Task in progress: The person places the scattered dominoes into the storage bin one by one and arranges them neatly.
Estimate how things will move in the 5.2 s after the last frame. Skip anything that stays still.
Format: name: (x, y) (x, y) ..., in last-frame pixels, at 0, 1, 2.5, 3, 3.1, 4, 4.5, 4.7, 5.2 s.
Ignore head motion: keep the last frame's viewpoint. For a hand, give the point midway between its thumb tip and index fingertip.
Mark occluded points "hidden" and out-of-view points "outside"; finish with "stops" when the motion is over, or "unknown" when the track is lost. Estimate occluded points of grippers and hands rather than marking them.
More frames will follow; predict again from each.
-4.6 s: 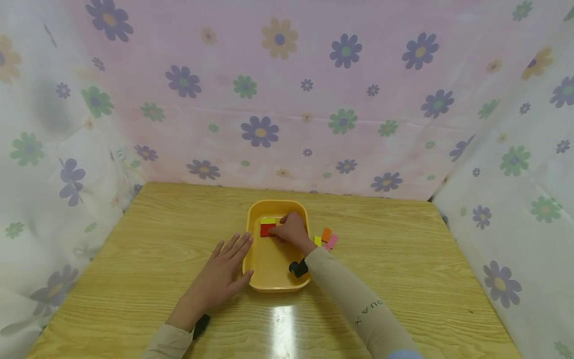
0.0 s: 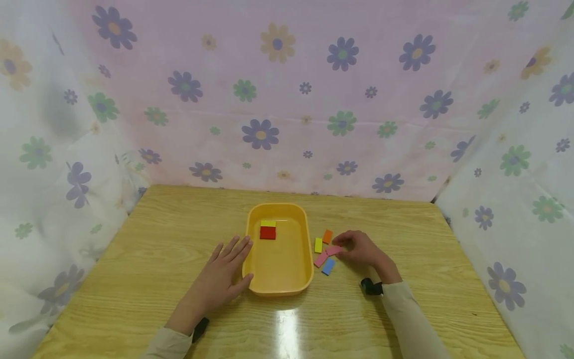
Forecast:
pink domino: (335, 250) (337, 245) (316, 244) (299, 241) (295, 240) (271, 217) (267, 226) (269, 236) (268, 242)
right hand: (329, 249) (331, 247) (317, 237) (301, 237) (297, 236) (273, 211) (269, 218) (269, 227) (270, 236)

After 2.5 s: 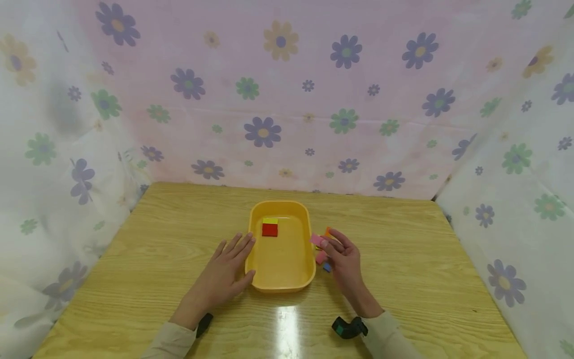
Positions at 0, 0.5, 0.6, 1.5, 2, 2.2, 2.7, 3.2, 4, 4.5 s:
pink domino: (318, 241) (301, 239) (298, 238) (273, 214) (270, 223) (271, 233) (270, 239) stops
right hand: (319, 235) (303, 234) (299, 233) (276, 209) (271, 215) (271, 225) (272, 233) (272, 232) (273, 230) (275, 219)

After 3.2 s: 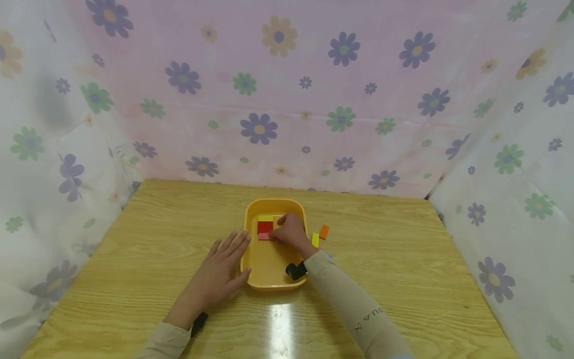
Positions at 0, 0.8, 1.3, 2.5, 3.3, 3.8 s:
right hand: (268, 230) (268, 228) (271, 217) (324, 229) (320, 230) (318, 232)

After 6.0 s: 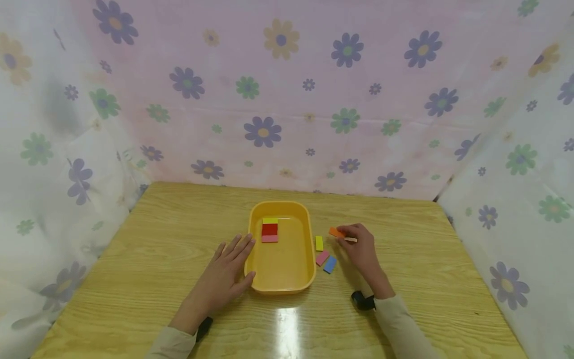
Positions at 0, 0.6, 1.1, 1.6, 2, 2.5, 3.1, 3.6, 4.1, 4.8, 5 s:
orange domino: (336, 233) (328, 237) (324, 241) (316, 243) (304, 243) (289, 231) (278, 217) (270, 247) stops
right hand: (330, 235) (321, 238) (318, 242) (314, 241) (304, 241) (291, 228) (277, 215) (269, 235) stops

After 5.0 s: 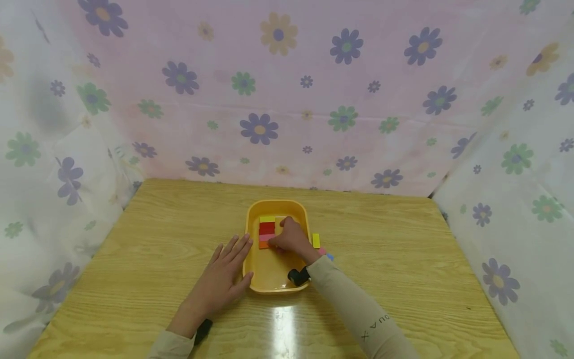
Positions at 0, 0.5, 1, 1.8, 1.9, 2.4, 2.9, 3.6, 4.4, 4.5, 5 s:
right hand: (268, 234) (268, 235) (273, 228) (314, 233) (318, 238) (320, 257) (319, 265) (323, 266) (324, 263) (324, 263) (328, 260)

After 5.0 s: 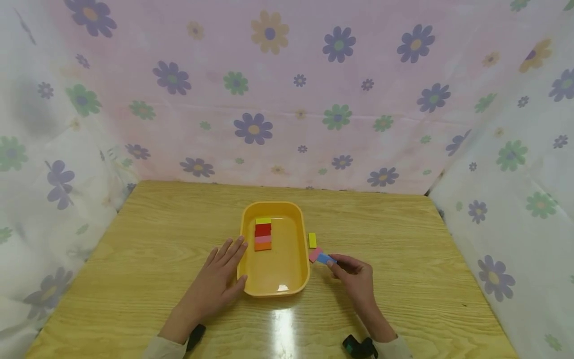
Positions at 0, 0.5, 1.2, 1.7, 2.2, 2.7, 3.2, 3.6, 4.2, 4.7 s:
blue domino: (326, 259) (317, 265) (293, 255) (272, 249) (261, 237) (260, 236) (260, 250) (261, 259) (261, 253) (260, 252)
right hand: (324, 260) (316, 265) (294, 253) (272, 243) (260, 230) (258, 228) (261, 240) (265, 247) (266, 242) (264, 241)

